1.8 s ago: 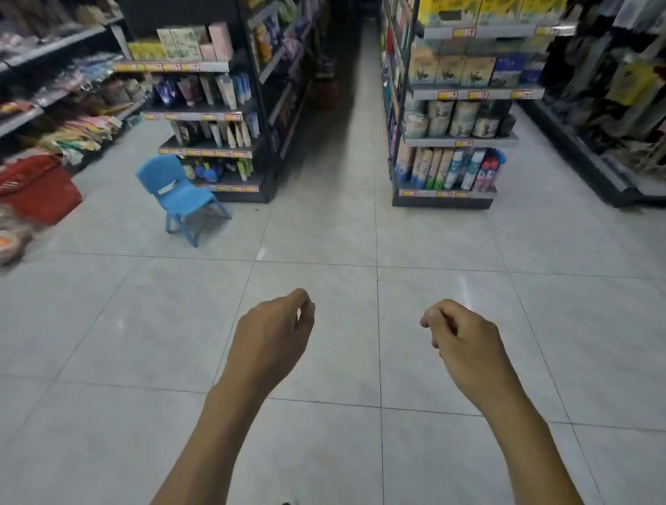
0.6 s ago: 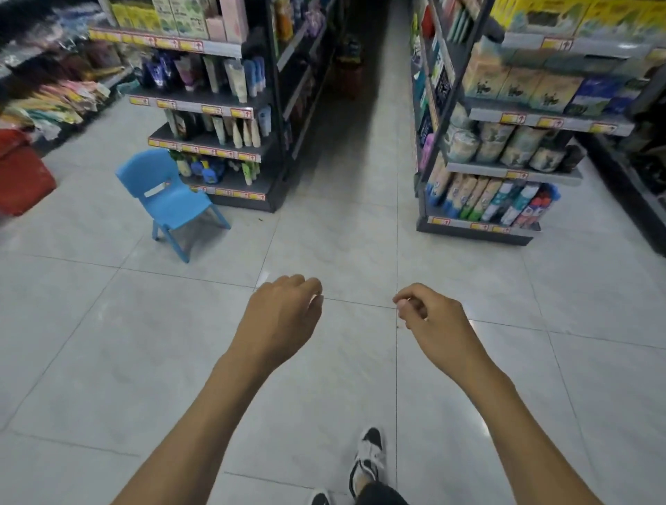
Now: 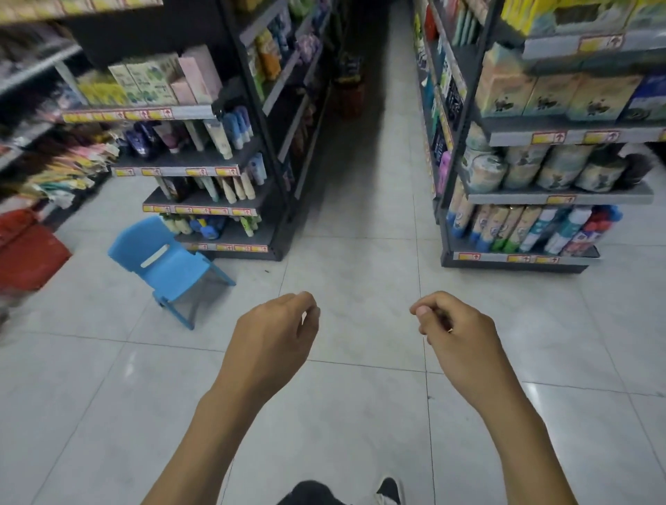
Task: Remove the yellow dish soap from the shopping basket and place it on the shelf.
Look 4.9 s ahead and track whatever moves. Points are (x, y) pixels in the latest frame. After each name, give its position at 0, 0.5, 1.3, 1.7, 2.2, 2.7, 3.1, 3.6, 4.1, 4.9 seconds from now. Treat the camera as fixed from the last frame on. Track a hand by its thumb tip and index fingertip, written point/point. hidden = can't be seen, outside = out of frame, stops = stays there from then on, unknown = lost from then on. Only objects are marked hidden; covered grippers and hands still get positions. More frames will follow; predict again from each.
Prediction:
left hand: (310, 309)/(307, 320) (287, 189)/(289, 191) (341, 77)/(340, 78) (338, 46)/(337, 48) (324, 12)/(324, 15) outside/(352, 2) outside outside outside outside/(349, 1)
right hand: (421, 309)/(412, 319) (353, 183)/(345, 184) (387, 79)/(382, 76) (380, 46)/(377, 45) (357, 10)/(353, 9) outside outside outside outside outside

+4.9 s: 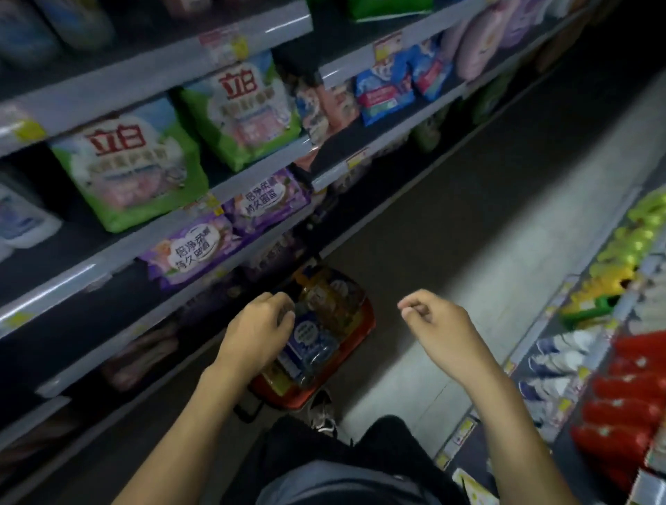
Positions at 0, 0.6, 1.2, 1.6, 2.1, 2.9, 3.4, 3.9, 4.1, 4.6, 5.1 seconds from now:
yellow dish soap pump bottle: (329, 298) (329, 298) (322, 298) (339, 303) (348, 271) (176, 234) hidden hidden hidden hidden hidden
left hand: (293, 308)/(293, 305) (319, 303)/(314, 302) (321, 321)/(313, 317) (335, 312)/(335, 308) (340, 275)/(344, 283) (232, 281)/(89, 284) unknown
right hand: (406, 308)/(396, 312) (378, 260)/(372, 251) (324, 307)/(332, 286) (339, 315)/(343, 302) (356, 282)/(349, 266) (221, 214)/(92, 118) unknown

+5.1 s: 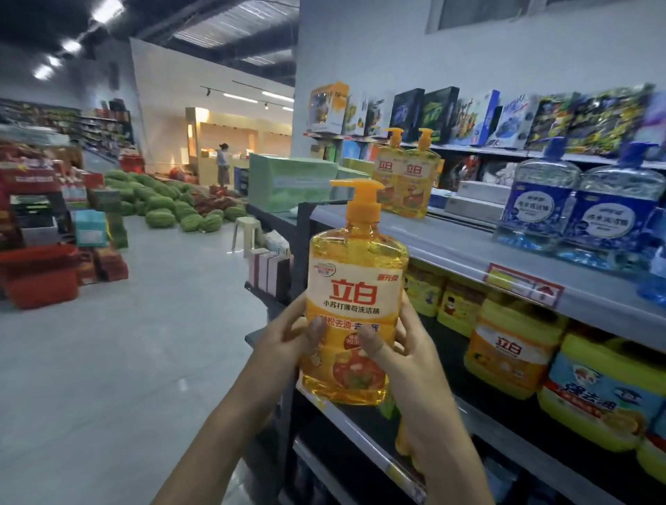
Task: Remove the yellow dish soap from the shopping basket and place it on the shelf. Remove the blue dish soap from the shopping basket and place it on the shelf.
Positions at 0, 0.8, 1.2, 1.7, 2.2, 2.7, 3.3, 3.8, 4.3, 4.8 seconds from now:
yellow dish soap pump bottle: (353, 305) (383, 199) (415, 169) (432, 183) (444, 185) (448, 186) (448, 185) (402, 174) hidden hidden
left hand: (327, 319)/(331, 290) (371, 200)/(382, 198) (402, 171)/(415, 170) (422, 191)/(431, 186) (422, 212)/(427, 209) (393, 205)/(389, 205) (391, 208)/(396, 201) (383, 199)/(388, 183) (398, 340)/(418, 328) outside
right hand: (357, 327)/(381, 279) (383, 204)/(402, 191) (419, 173)/(432, 164) (431, 192)/(446, 185) (434, 223)/(462, 212) (439, 222)/(468, 210) (442, 221)/(470, 208) (403, 204)/(416, 195) (426, 371)/(438, 368) unknown

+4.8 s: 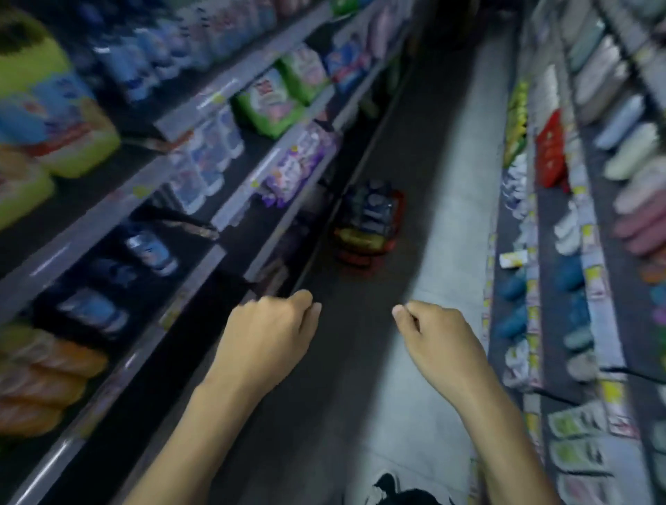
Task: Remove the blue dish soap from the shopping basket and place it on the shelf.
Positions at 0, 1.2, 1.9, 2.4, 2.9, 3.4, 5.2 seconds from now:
blue dish soap pump bottle: (370, 211) (370, 211) (370, 211) (370, 211) (369, 212) (374, 204) (373, 55)
left hand: (314, 302)/(291, 324) (417, 142)/(414, 138) (399, 129)/(391, 132) (378, 162)/(376, 167) (360, 198)/(367, 198) (366, 190)/(372, 187) unknown
right hand: (400, 304)/(421, 338) (472, 140)/(467, 143) (436, 105)/(430, 111) (395, 136)/(388, 139) (373, 193)/(368, 195) (384, 193)/(383, 197) outside

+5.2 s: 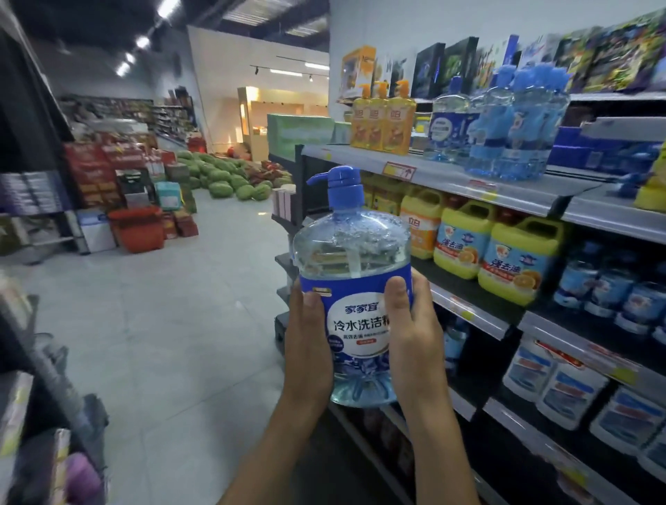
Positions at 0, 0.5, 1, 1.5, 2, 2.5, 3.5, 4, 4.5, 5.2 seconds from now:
blue dish soap pump bottle: (355, 302) (275, 213) (261, 187) (346, 153) (394, 107) (395, 118) (457, 124) (451, 122) (409, 120) hidden
right hand: (397, 276)/(384, 262) (295, 201)/(297, 200) (268, 174)/(282, 177) (363, 144)/(371, 150) (402, 96)/(418, 100) (395, 109)/(421, 112) (457, 159)/(467, 158) (451, 160)/(461, 162) (393, 150)/(399, 146) (374, 272)/(380, 270)

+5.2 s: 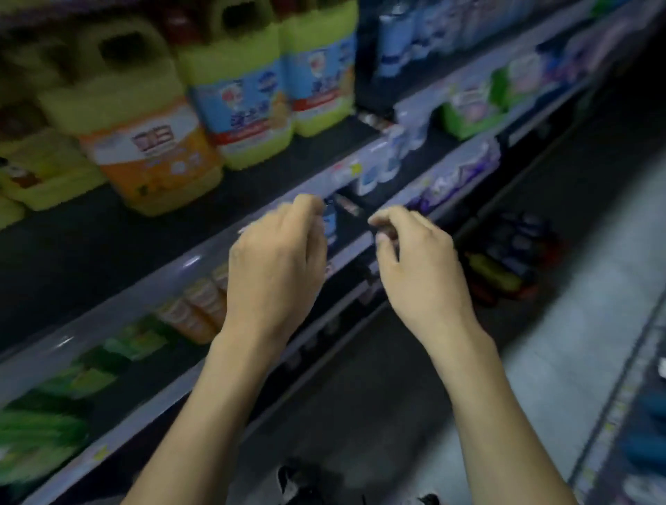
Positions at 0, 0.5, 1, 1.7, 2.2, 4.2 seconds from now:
blue dish soap pump bottle: hidden (509, 263) (509, 263) (509, 263) (509, 263) (539, 217)
left hand: (308, 218)/(310, 217) outside/(656, 316) (643, 214)/(627, 213) outside (661, 157)/(649, 162) (531, 199)/(519, 203)
right hand: (381, 231)/(369, 221) outside outside outside outside (559, 229)/(555, 237)

